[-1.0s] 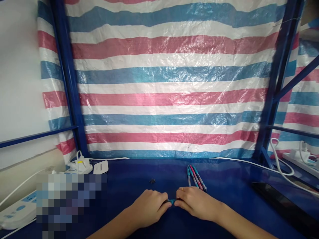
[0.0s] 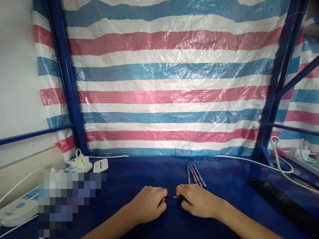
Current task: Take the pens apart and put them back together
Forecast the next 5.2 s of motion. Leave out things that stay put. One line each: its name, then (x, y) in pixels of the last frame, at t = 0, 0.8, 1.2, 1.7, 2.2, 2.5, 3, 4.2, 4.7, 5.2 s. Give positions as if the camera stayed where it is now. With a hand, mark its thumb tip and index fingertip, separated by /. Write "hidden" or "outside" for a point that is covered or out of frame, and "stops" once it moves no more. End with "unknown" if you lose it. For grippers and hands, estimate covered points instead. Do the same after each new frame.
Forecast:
blue pen (barrel with refill): (168, 197) (166, 197) (169, 206) (170, 199) (166, 193) (159, 180) (156, 178) (170, 196) stops
left hand: (161, 200)/(160, 205) (158, 198)/(156, 205) (168, 208)/(162, 212) (167, 201)/(167, 203) (159, 193)/(159, 197) (155, 184)/(153, 188) (152, 182)/(150, 185) (166, 198)/(162, 204) (166, 200)/(170, 201) (167, 196)/(169, 193)
right hand: (186, 201)/(180, 201) (181, 195)/(183, 199) (176, 199)/(179, 203) (175, 201)/(177, 206) (179, 205)/(177, 200) (179, 204)/(176, 199) (179, 203)/(176, 199) (186, 198)/(181, 201) (180, 199)/(169, 193) (178, 196)/(173, 195)

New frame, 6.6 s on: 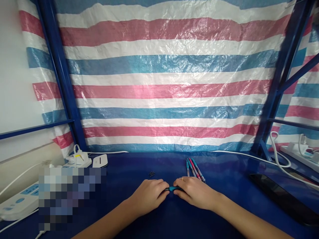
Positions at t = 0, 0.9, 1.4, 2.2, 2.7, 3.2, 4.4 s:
right hand: (176, 193)/(174, 191) (178, 195)/(174, 189) (177, 192)/(176, 191) (175, 189)/(176, 188) (174, 191)/(179, 192) (174, 189)/(186, 197) (175, 184)/(175, 184)

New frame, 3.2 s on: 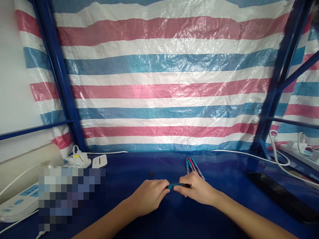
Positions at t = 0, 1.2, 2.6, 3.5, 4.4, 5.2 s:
blue pen (barrel with refill): (168, 187) (169, 185) (169, 181) (170, 180) (172, 184) (176, 180)
blue pen grip and tip section: (174, 185) (175, 183) (177, 175) (176, 171) (175, 165) (177, 168)
left hand: (167, 189)/(166, 194) (170, 187)/(165, 193) (168, 184)/(165, 193) (168, 185)/(163, 195) (171, 205)/(166, 207) (170, 194)/(166, 202)
right hand: (174, 189)/(186, 196) (175, 184)/(174, 184) (175, 195)/(171, 193) (176, 195)/(172, 190) (175, 201)/(168, 172) (174, 202)/(170, 185)

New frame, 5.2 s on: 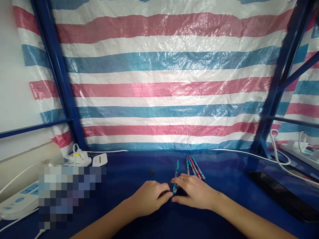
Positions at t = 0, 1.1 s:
blue pen (barrel with refill): (176, 179) (181, 175)
right hand: (174, 200)/(170, 184) (177, 188)/(178, 185)

